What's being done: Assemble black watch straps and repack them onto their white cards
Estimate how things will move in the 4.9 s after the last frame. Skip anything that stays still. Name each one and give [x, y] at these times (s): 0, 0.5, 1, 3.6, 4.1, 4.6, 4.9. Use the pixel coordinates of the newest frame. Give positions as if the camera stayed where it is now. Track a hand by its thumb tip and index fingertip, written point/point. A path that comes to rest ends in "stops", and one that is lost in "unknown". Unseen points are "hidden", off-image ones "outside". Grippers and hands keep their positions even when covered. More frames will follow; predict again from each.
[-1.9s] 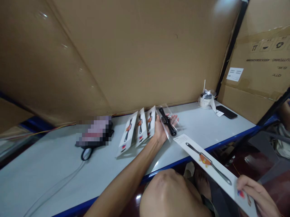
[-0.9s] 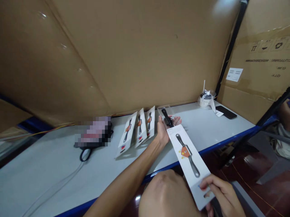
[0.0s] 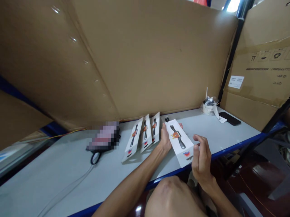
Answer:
white printed product card: [179, 141] [174, 130] [179, 131] [209, 119] stops
white carded tool package: [155, 127] [155, 127] [155, 127] [196, 121] [200, 119] stops
white carded tool package: [146, 133] [146, 133] [146, 133] [156, 130] [173, 125] [189, 120] [189, 120]
white printed product card: [134, 138] [134, 138] [134, 138] [138, 144] [159, 137] [175, 132] [165, 124]
left hand: [165, 123]/[178, 122] [166, 122]/[178, 121] [176, 121]/[174, 121] [157, 123]/[157, 120] unknown
right hand: [196, 146]/[193, 137] [184, 131]/[184, 127] [184, 132]/[185, 141] [202, 120]/[201, 120] [180, 128]/[180, 125] [193, 129]/[190, 128] [191, 132]/[188, 131]

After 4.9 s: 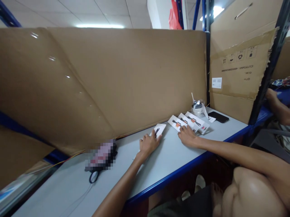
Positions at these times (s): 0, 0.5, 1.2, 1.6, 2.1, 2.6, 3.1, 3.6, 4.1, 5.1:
white printed product card: [156, 133] [148, 135] [151, 132] [148, 137] [149, 139] [150, 139] [150, 139] [135, 162] [131, 123] hidden
clear plastic blister tray: hidden hidden hidden hidden hidden hidden hidden [135, 136] [129, 137] [143, 133]
black strap-shaped tool: hidden [151, 133] hidden hidden hidden hidden hidden [135, 137] [138, 138] [157, 140]
left hand: [161, 135]/[154, 132] [152, 127]/[153, 132] [139, 126]/[152, 123] [139, 131]/[154, 127] [141, 132]/[154, 127] [143, 132]/[154, 129] [144, 133]/[156, 129] [135, 135]/[141, 129] [134, 135]/[137, 131] unknown
right hand: [182, 136]/[180, 135] [160, 153]/[162, 149] [156, 147]/[154, 141] [151, 151]/[153, 140] [156, 148]/[155, 144] [162, 148]/[156, 147] [156, 150]/[156, 152] [137, 189]/[141, 190] [161, 123]/[155, 128] [158, 142]/[155, 142]

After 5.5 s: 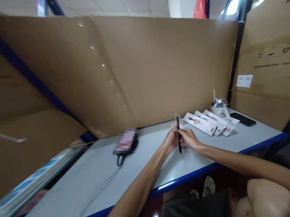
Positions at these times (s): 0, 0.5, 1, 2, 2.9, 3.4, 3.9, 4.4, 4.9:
white printed product card: hidden [189, 141] [189, 141] [183, 130] [159, 136] [156, 137] [159, 133] [156, 134] [157, 137]
clear plastic blister tray: [178, 125] [169, 127] [161, 130] [147, 137] stops
black strap-shaped tool: [179, 134] [184, 129] [191, 129] [198, 140] [196, 141] [196, 142] [196, 142] [195, 141] [194, 137]
left hand: [179, 122]/[182, 131] [171, 126]/[171, 125] unknown
right hand: [177, 131]/[177, 134] [185, 123]/[184, 125] [189, 124]/[190, 125] [194, 132]/[193, 138] [192, 132]/[192, 140] [191, 132]/[191, 139] [191, 132]/[191, 139] [191, 132]/[190, 140] [193, 126]/[192, 134]

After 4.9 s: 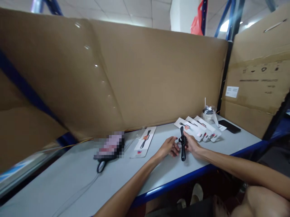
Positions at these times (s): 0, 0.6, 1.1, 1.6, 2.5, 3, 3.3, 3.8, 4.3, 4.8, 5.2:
black strap-shaped tool: [183, 142] [179, 137] [182, 137] [182, 137] [179, 133] [179, 134] [180, 135] [180, 136] [178, 135] stops
left hand: [178, 135]/[180, 138] [180, 137]/[177, 143] [182, 140]/[178, 146] [183, 140]/[179, 148] unknown
right hand: [183, 131]/[181, 139] [182, 130]/[180, 134] [179, 134]/[180, 139] [180, 135]/[180, 140] [180, 132]/[181, 136] [178, 137]/[178, 142] [179, 139]/[179, 143] [179, 139]/[179, 142] [181, 136]/[176, 134] [183, 136]/[178, 137] [181, 138]/[175, 138]

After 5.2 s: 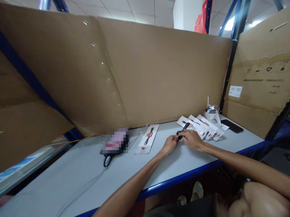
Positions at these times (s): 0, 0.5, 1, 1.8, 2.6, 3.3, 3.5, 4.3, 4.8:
right hand: [184, 136]/[178, 136] [184, 135]/[179, 135] [184, 134]/[177, 134] [183, 134]/[178, 134] [180, 134]/[177, 134] [181, 133]/[177, 133] [183, 136]/[179, 136] [184, 133]/[182, 134] [180, 131]/[180, 134]

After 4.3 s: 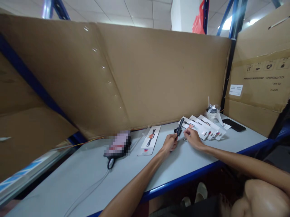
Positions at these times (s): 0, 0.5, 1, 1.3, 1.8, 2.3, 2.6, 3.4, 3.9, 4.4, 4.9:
white carded tool package: [195, 127] [195, 127] [195, 127] [195, 127] [195, 127] [195, 127] [195, 127] [195, 127] [195, 127] [195, 130] [174, 132]
black strap-shaped tool: [179, 130] [180, 131] [176, 130] [176, 129] [180, 129] [181, 132] [182, 133] [168, 131] [168, 133] [179, 137] [179, 146]
right hand: [185, 133]/[184, 134] [182, 132]/[182, 134] [189, 129]/[188, 132] [192, 133]/[191, 136] [187, 136]/[189, 139] [181, 125]/[180, 127] [181, 135]/[179, 135] [192, 136]/[191, 137] [201, 129]/[201, 127] [197, 131]/[198, 132] [176, 132]/[174, 136]

